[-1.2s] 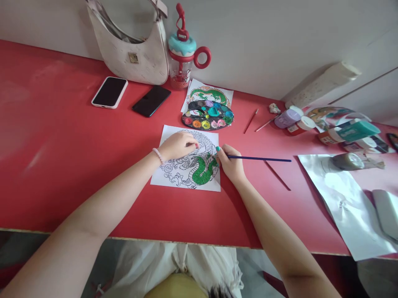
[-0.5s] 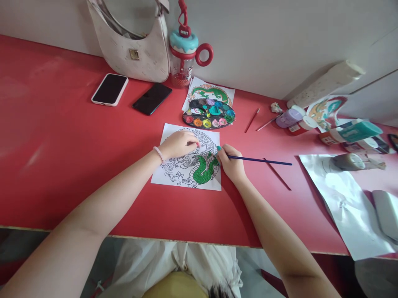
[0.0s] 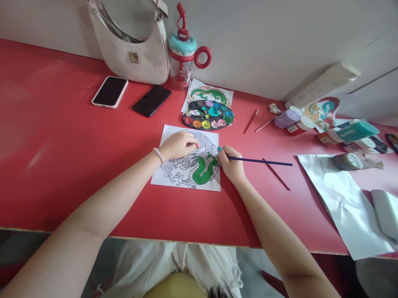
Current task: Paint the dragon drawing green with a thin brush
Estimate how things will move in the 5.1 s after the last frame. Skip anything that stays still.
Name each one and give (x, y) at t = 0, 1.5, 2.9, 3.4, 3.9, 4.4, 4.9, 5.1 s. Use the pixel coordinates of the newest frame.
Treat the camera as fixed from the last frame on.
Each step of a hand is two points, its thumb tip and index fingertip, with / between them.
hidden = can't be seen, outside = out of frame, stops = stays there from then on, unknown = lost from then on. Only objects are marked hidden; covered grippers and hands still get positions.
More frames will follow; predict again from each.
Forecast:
thin dark blue paintbrush: (254, 161) (253, 154) (245, 152) stops
right hand: (218, 148)/(225, 160) (226, 143)/(228, 154) (215, 146)/(223, 153) stops

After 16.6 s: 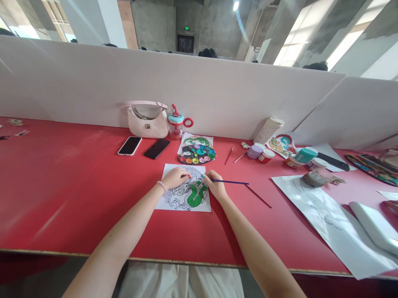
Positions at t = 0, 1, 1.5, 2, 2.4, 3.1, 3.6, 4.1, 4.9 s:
thin dark blue paintbrush: (225, 181) (219, 181) (218, 182) (217, 182) (218, 183) (230, 170) (226, 164) (227, 165) (220, 175)
right hand: (203, 175)/(206, 180) (199, 178)/(203, 186) (199, 178)/(202, 186) (199, 179)/(203, 186) (200, 179)/(204, 185) (222, 163)/(222, 162) (218, 159)/(218, 161) (220, 158)/(220, 160) (201, 172)/(207, 179)

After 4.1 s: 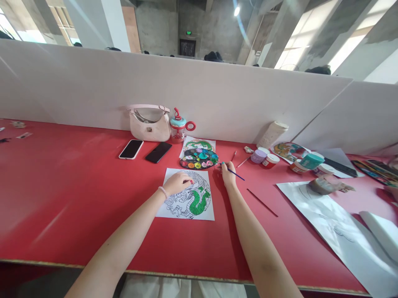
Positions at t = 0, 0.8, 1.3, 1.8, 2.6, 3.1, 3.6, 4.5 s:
thin dark blue paintbrush: (230, 171) (223, 181) (223, 181) (223, 182) (223, 187) (221, 187) (220, 187) (219, 189)
right hand: (223, 163)/(222, 165) (204, 178)/(209, 186) (204, 179)/(209, 186) (203, 180)/(209, 186) (200, 183)/(205, 188) stops

